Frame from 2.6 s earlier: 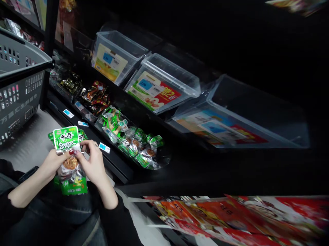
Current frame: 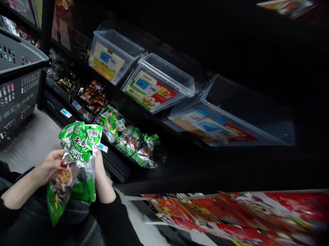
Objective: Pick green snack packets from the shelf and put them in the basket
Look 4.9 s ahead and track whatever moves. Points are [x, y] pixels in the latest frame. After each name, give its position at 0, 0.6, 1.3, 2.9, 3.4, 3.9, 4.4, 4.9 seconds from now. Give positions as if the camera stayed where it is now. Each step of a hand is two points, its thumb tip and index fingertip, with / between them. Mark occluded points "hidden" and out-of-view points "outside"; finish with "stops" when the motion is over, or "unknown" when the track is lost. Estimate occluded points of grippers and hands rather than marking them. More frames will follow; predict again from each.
bunch of green snack packets: [73, 166] [71, 161] [70, 152] [70, 156] [81, 160] [77, 154] [66, 147] [63, 155]
left hand: [67, 167]/[74, 157] [69, 160]/[74, 149] [74, 157]/[72, 153] [71, 157]/[58, 157] [78, 162]/[66, 160] [76, 160]/[64, 159] [72, 154]/[62, 132] [67, 151]/[68, 147]
right hand: [88, 142]/[84, 145] [78, 154]/[85, 134] [86, 147]/[84, 144] [126, 139]/[114, 138] unknown

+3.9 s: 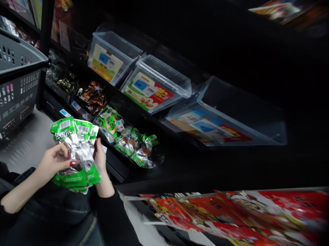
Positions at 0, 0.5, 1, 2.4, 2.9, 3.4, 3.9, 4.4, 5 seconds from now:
bunch of green snack packets: [76, 154] [66, 147] [62, 155] [72, 154] [61, 144] [66, 150] [68, 150] [74, 171] [71, 156]
left hand: [75, 160]/[64, 159] [71, 154]/[62, 132] [67, 151]/[67, 147] [67, 147]/[61, 136] [63, 146]/[55, 137] [62, 144]/[55, 133] [65, 145]/[58, 130] [71, 159]/[70, 149] [70, 149]/[66, 141]
right hand: [98, 137]/[86, 136] [72, 149]/[75, 137] [64, 159]/[72, 134] [100, 137]/[100, 142] [61, 159]/[55, 150] [66, 154]/[75, 142] [99, 139]/[100, 136] [85, 144]/[86, 141] [76, 155]/[75, 153]

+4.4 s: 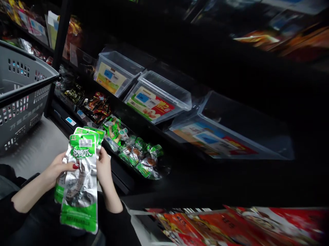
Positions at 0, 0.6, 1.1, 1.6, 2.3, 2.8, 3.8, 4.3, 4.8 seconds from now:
bunch of green snack packets: [80, 178] [78, 163] [82, 156] [72, 147] [84, 157] [79, 161] [82, 158] [76, 149] [70, 162]
left hand: [79, 166]/[77, 156] [77, 156]/[73, 148] [70, 145]/[70, 143] [72, 151]/[72, 149] [77, 153]/[71, 146] [77, 158]/[77, 150] [69, 148]/[71, 148] [71, 155]/[72, 156] [72, 160]/[71, 157]
right hand: [91, 152]/[92, 149] [83, 162]/[81, 160] [101, 153]/[106, 161] [69, 168]/[68, 164] [97, 152]/[100, 147] [93, 151]/[92, 148] [93, 156]/[95, 160] [80, 167]/[75, 167] [73, 164]/[81, 149]

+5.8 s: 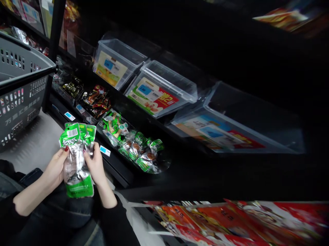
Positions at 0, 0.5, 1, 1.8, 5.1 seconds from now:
bunch of green snack packets: [78, 159] [75, 160] [75, 169] [75, 167] hidden
left hand: [72, 147]/[73, 147] [72, 153]/[71, 148] [77, 155]/[76, 158] [79, 159]/[82, 161] unknown
right hand: [86, 149]/[86, 145] [80, 151]/[83, 144] [81, 154]/[80, 148] [98, 153]/[103, 153] unknown

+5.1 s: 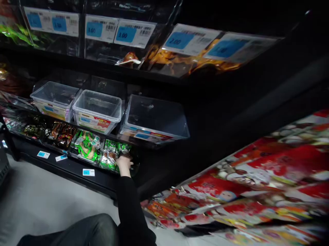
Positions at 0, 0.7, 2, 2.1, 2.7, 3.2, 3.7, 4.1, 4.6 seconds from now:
green and silver snack packet: hidden [110, 178] [36, 238] [36, 237] [40, 236] [37, 240] [37, 239] [35, 235] [10, 233]
green and silver snack packet: hidden hidden hidden hidden hidden hidden [128, 161] [92, 187] [31, 230]

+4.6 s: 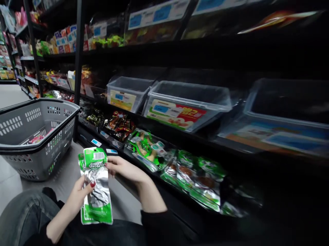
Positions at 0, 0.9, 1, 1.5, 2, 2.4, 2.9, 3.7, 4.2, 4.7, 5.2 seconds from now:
green and silver snack packet: [82, 179] hidden hidden hidden [87, 182] [88, 184] [87, 184] hidden hidden hidden hidden
green and silver snack packet: [97, 186] [96, 196] [93, 199] [99, 203] [98, 202] [96, 192] [96, 192] [101, 222] hidden hidden hidden
green and silver snack packet: hidden hidden hidden [184, 174] [186, 186] [110, 204] [111, 206] [107, 193] [100, 216] [101, 209] [94, 204]
green and silver snack packet: hidden hidden hidden hidden hidden hidden hidden hidden hidden [164, 198] [110, 201]
left hand: [95, 182]/[97, 178] [99, 192]/[97, 188] [98, 192]/[96, 188] [101, 193]/[92, 172] [100, 193]/[105, 191] [110, 207]/[109, 197] [109, 206]/[107, 193] [102, 198]/[100, 192] [98, 188]/[102, 190] [104, 199]/[90, 171] [107, 201]/[109, 199]
right hand: [101, 169]/[101, 172] [158, 159]/[154, 164] [188, 166]/[186, 170] [179, 170]/[186, 171] [193, 191]/[191, 192] [118, 207]/[121, 213] [121, 208]/[122, 215] [189, 173]/[191, 176] unknown

